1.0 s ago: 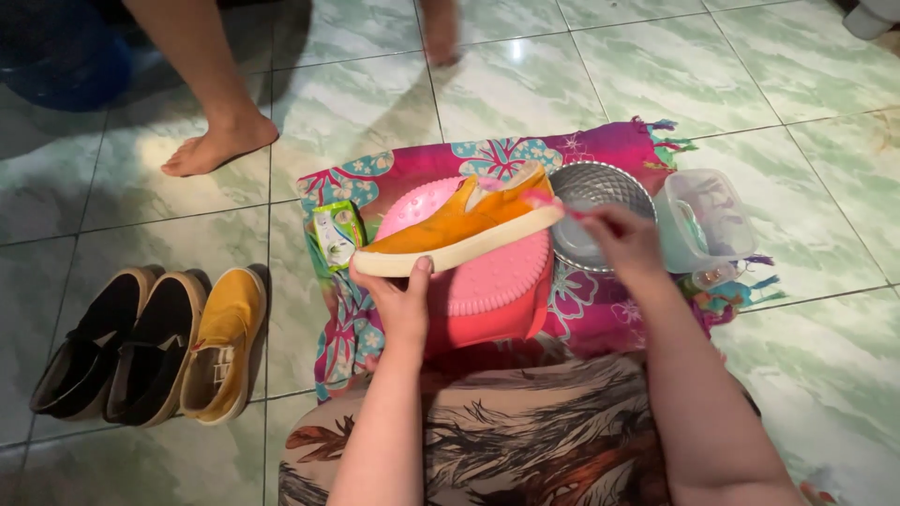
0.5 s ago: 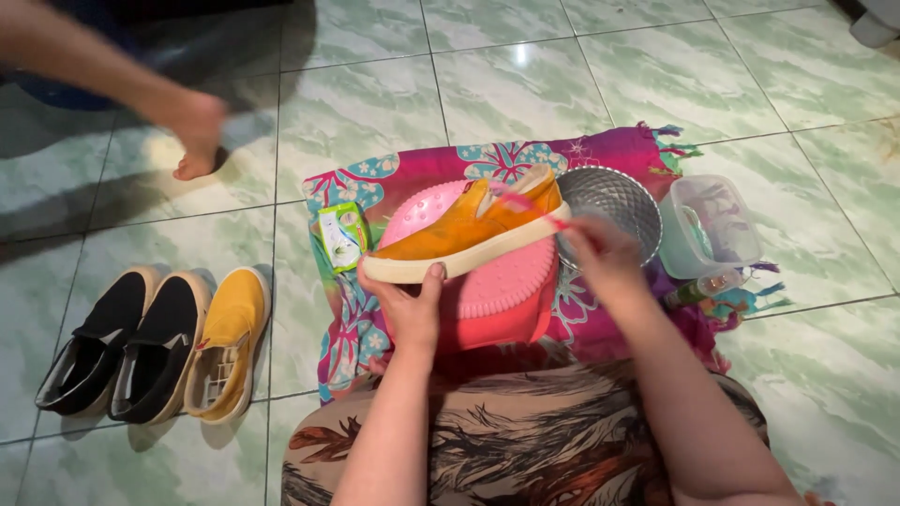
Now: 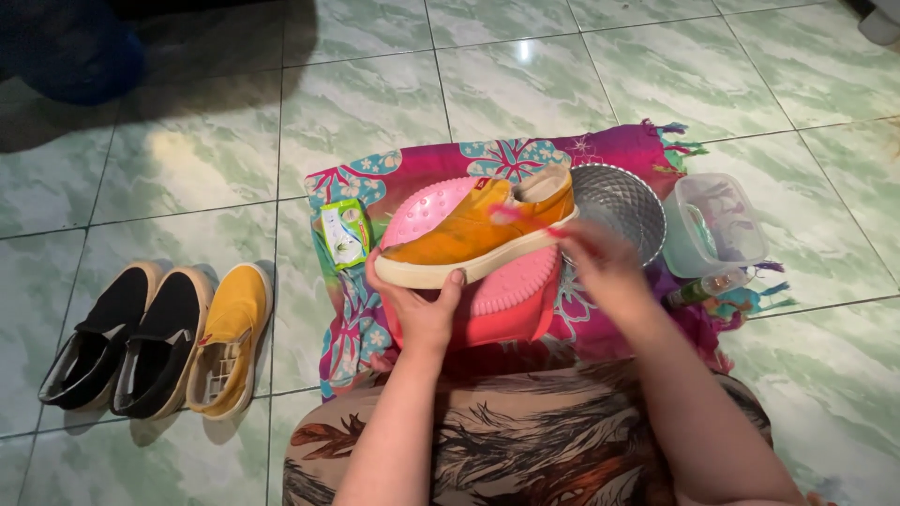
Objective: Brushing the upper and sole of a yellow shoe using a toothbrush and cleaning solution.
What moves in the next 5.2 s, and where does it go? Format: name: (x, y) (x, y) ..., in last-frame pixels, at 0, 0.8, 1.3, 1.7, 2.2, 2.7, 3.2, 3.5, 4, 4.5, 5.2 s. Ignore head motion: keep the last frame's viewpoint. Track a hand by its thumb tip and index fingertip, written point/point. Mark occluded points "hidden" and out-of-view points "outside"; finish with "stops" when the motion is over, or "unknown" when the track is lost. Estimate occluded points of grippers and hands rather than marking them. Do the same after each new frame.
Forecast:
yellow slip-on shoe: (477, 229) (480, 230) (482, 230) (486, 233) (494, 235) (491, 231) (478, 223) (460, 221) (460, 218) (457, 213) (455, 211)
pink toothbrush: (546, 229) (491, 269) (493, 273) (543, 233) (545, 238) (524, 254) (531, 249) (606, 206) (600, 243) (527, 232) (492, 242)
left hand: (464, 274)/(376, 250) (474, 281)/(375, 250) (475, 284)/(378, 249) (482, 288)/(384, 248) (493, 292)/(412, 250) (493, 290)/(410, 247) (478, 279)/(387, 244) (436, 265)/(364, 250) (436, 266)/(361, 249) (431, 259)/(359, 249) (418, 253)/(365, 246)
right hand: (564, 239)/(556, 232) (520, 275)/(515, 264) (518, 279)/(513, 268) (565, 248)/(564, 242) (569, 247)/(564, 244) (541, 263)/(541, 252) (552, 256)/(550, 244) (619, 218)/(617, 212) (617, 252)/(617, 254) (547, 247)/(542, 230) (518, 259)/(504, 244)

